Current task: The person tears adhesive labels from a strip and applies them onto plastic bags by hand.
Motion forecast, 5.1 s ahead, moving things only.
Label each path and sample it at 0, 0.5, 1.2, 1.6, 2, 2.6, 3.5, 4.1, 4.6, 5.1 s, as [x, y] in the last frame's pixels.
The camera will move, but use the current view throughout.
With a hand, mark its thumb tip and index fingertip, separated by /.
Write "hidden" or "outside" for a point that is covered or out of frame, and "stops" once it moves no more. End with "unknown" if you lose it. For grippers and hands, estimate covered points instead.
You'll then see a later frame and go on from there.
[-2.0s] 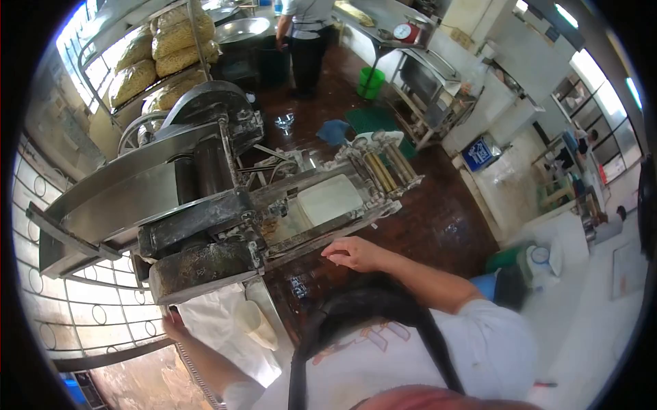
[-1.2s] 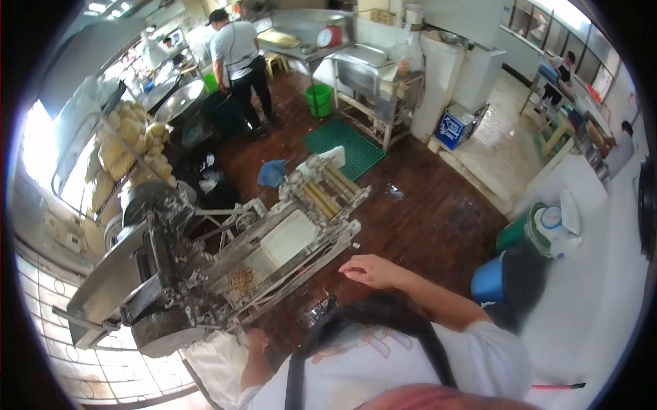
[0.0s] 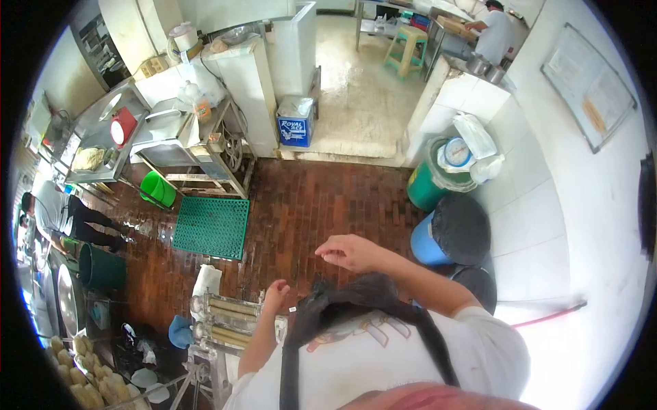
left hand: [288, 287]/[284, 282] [257, 252]/[254, 250] unknown
right hand: [328, 259]/[320, 254] [285, 181]/[282, 182] [111, 212]/[108, 230] [82, 196]/[81, 213] [84, 154]/[83, 170] [116, 153]/[114, 158] [110, 144]/[112, 144] [124, 120]/[126, 120] [144, 101]/[148, 96] [155, 115]/[161, 105]

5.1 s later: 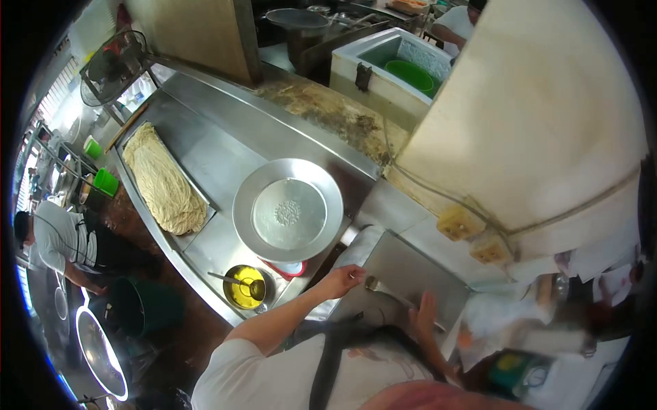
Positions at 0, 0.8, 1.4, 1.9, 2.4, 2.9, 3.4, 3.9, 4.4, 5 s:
left hand: [361, 280]/[362, 273] [369, 274]/[373, 268] [366, 304]/[377, 289] [374, 317]/[388, 294] [375, 318]/[386, 294] [370, 320]/[382, 302] [367, 321]/[380, 303] [364, 320]/[376, 305] [372, 320]/[372, 311] [367, 360]/[365, 353]

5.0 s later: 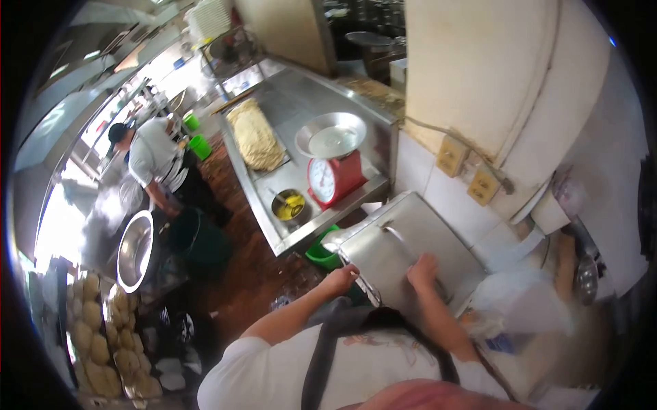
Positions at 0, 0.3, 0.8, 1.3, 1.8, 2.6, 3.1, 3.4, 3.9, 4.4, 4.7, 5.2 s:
left hand: [355, 277]/[357, 272] [349, 287]/[357, 275] [301, 300]/[303, 298] [257, 297]/[260, 295] [258, 298]/[259, 297] [326, 289]/[326, 287] [345, 293]/[345, 292] [347, 294]/[346, 292] [316, 291]/[316, 287] [278, 285]/[281, 281] [272, 283]/[274, 279] [272, 282]/[275, 279]
right hand: [413, 268]/[425, 255] [414, 267]/[425, 253] [401, 268]/[412, 255] [290, 286]/[292, 277] [283, 285]/[285, 276] [370, 292]/[371, 282] [394, 296]/[394, 287] [393, 294]/[393, 286] [361, 284]/[360, 276] [322, 281]/[321, 274] [312, 281]/[313, 273] [319, 284]/[319, 276]

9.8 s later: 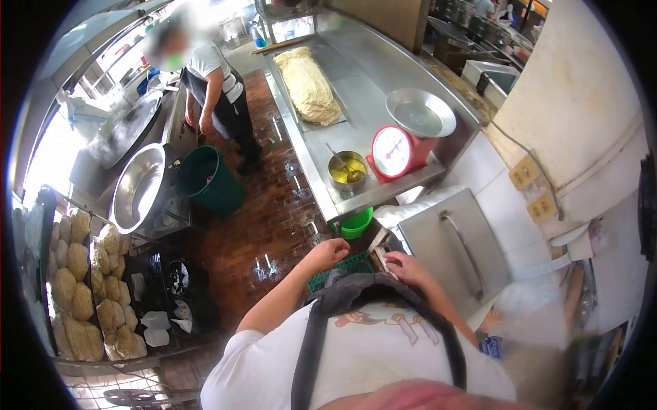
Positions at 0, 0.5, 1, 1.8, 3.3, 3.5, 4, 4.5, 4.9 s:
left hand: [347, 253]/[347, 249] [348, 255]/[348, 252] [348, 256]/[348, 253] [348, 255]/[348, 250] [393, 264]/[391, 260] [401, 263]/[397, 258] [412, 259]/[409, 256] [395, 240]/[394, 237] [367, 231]/[369, 230]
right hand: [388, 266]/[386, 256] [387, 269]/[385, 259] [387, 270]/[385, 260] [387, 268]/[385, 258] [421, 270]/[418, 264] [427, 268]/[424, 262] [437, 265]/[434, 259] [428, 256]/[427, 250] [415, 253]/[414, 256]

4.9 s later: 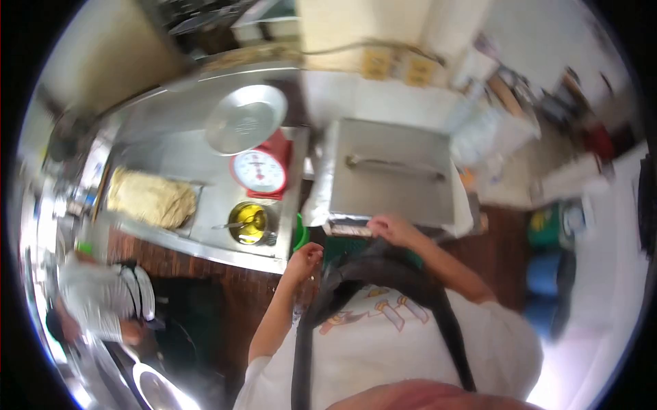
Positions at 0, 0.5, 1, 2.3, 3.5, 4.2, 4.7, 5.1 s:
clear plastic bottle with orange label: [478, 176] [478, 176] [481, 169] [456, 176] [444, 170] [420, 120] [428, 120] [428, 120]
translucent white plastic bag with round contents: [473, 138] [473, 138] [473, 138] [473, 138] [489, 157] [472, 163] [448, 169] [452, 169]
left hand: [320, 253]/[320, 250] [357, 242]/[357, 239] [411, 213]/[407, 213] [461, 191]/[450, 155] [452, 176]/[440, 161] [420, 139]/[395, 124] [439, 192]/[424, 170] [434, 172]/[424, 148]
right hand: [371, 227]/[373, 227] [502, 172]/[509, 163] [497, 156]/[502, 153] [479, 170]/[478, 158] [496, 148]/[502, 143] [466, 163]/[462, 146] [457, 182]/[458, 160] [465, 122]/[472, 115]

